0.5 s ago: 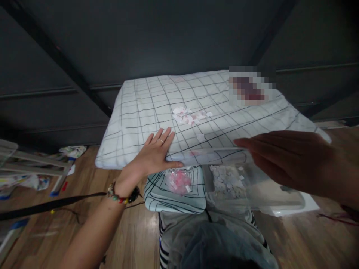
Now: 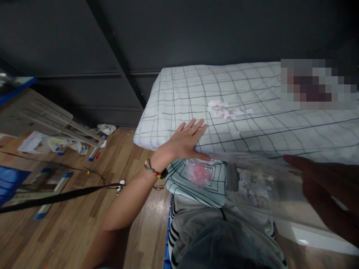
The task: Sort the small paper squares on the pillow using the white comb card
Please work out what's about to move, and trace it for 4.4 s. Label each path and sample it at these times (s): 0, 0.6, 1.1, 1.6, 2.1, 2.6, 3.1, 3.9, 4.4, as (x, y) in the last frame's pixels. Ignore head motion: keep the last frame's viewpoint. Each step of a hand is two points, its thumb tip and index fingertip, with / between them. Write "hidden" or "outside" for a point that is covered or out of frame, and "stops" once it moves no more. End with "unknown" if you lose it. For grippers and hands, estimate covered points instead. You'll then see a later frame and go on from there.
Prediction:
white comb card: (265, 137) (271, 125) (282, 125) (352, 154) (300, 101) (305, 111) (354, 168) (282, 103) (294, 116)
small white paper square: (235, 134) (235, 134) (246, 143) hidden hidden hidden hidden hidden hidden
left hand: (207, 161)/(206, 126) (223, 148)/(217, 121) (232, 152)/(221, 121) (251, 149)/(239, 120) (254, 148)/(244, 122) (253, 148)/(240, 123) (255, 169)/(246, 136) (234, 137)/(218, 116) (238, 142)/(235, 129)

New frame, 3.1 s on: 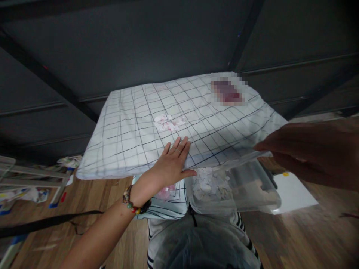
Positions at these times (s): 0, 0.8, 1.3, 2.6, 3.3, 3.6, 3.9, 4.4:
white comb card: (238, 161) (196, 116) (204, 125) (231, 143) (206, 136) (206, 140) (205, 135) (201, 137)
small white paper square: hidden hidden (185, 137) (198, 149) (185, 146) (183, 147) stops
left hand: (198, 174)/(190, 144) (178, 148)/(166, 131) (182, 153)/(181, 139) (188, 160)/(194, 149) (181, 162)/(184, 150) (179, 164)/(183, 150) (176, 164)/(182, 153) (175, 164)/(179, 150)
right hand: (273, 150)/(258, 150) (217, 109)/(210, 114) (225, 116)/(214, 118) (257, 129)/(246, 129) (237, 124)/(226, 126) (235, 126)/(223, 127) (233, 122)/(220, 125) (230, 123)/(217, 124)

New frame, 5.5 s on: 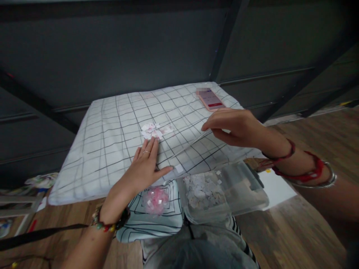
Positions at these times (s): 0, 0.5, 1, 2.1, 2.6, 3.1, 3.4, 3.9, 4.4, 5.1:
white comb card: (190, 148) (221, 156) (210, 154) (185, 126) (196, 136) (195, 140) (198, 144) (189, 163) (191, 152) (194, 142)
small white paper square: hidden hidden hidden (171, 138) (178, 148) (177, 153) (174, 161) hidden hidden hidden
left hand: (173, 168)/(158, 141) (183, 180)/(173, 143) (176, 176)/(165, 141) (165, 156)/(164, 142) (165, 155)/(168, 143) (168, 159)/(170, 144) (158, 170)/(154, 147) (153, 184)/(145, 153) (165, 192)/(168, 177) (176, 212)/(175, 216)
right hand: (212, 131)/(202, 135) (244, 142)/(228, 140) (232, 138)/(219, 139) (200, 116)/(193, 120) (215, 125)/(205, 127) (217, 130)/(206, 131) (221, 140)/(209, 138) (216, 160)/(202, 156) unknown

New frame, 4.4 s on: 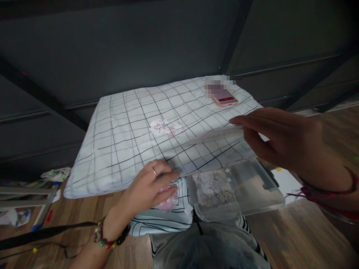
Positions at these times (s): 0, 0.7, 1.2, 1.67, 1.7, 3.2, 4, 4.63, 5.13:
white comb card: (202, 148) (203, 138) (211, 141) (211, 141) (211, 141) (206, 138) (210, 138) (194, 118) (196, 125)
small pink paper square: hidden hidden hidden hidden hidden hidden hidden (170, 133) (171, 141)
left hand: (176, 188)/(178, 173) (184, 207)/(184, 212) (149, 198)/(153, 201) (150, 196)/(154, 200) (152, 196)/(156, 199) (190, 151)/(193, 155) (203, 151)/(202, 155) (161, 141)/(148, 121) (161, 147)/(151, 130)

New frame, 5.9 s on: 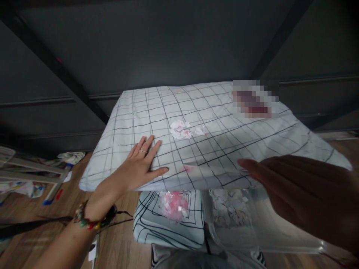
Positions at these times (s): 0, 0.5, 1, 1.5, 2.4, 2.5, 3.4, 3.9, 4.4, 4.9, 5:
white comb card: (216, 170) (209, 172) (237, 132) (238, 127) (235, 124) (234, 128) (235, 143) (236, 149) (237, 142) (238, 140) (238, 138)
left hand: (166, 170)/(158, 143) (164, 168)/(155, 143) (194, 152)/(181, 128) unknown
right hand: (271, 178)/(236, 169) (271, 176)/(235, 168) (277, 130)/(258, 125) (270, 123)/(261, 119) (267, 122)/(254, 118) (273, 125)/(254, 122) (290, 145)/(268, 141) (289, 147)/(271, 143) (286, 146)/(270, 137) (284, 139)/(269, 132) (285, 138)/(269, 131)

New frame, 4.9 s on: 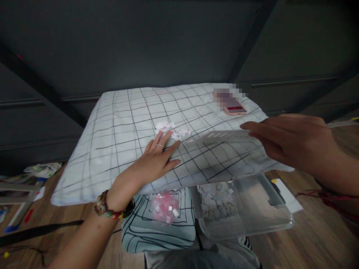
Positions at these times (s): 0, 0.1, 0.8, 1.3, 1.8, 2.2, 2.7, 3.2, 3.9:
white comb card: (218, 137) (218, 135) (210, 137) (213, 151) (225, 148) (199, 168) (202, 180) (208, 140) (210, 148)
left hand: (178, 161)/(178, 144) (178, 161)/(178, 143) (176, 168)/(169, 143) (173, 169)/(166, 143) (166, 174)/(158, 146) unknown
right hand: (253, 133)/(242, 128) (254, 132)/(242, 127) (243, 134)/(231, 132) (250, 142)/(234, 143) (259, 156)/(245, 148) (234, 175)/(215, 167) (243, 183)/(221, 178) (232, 137)/(224, 132) (237, 148)/(225, 144)

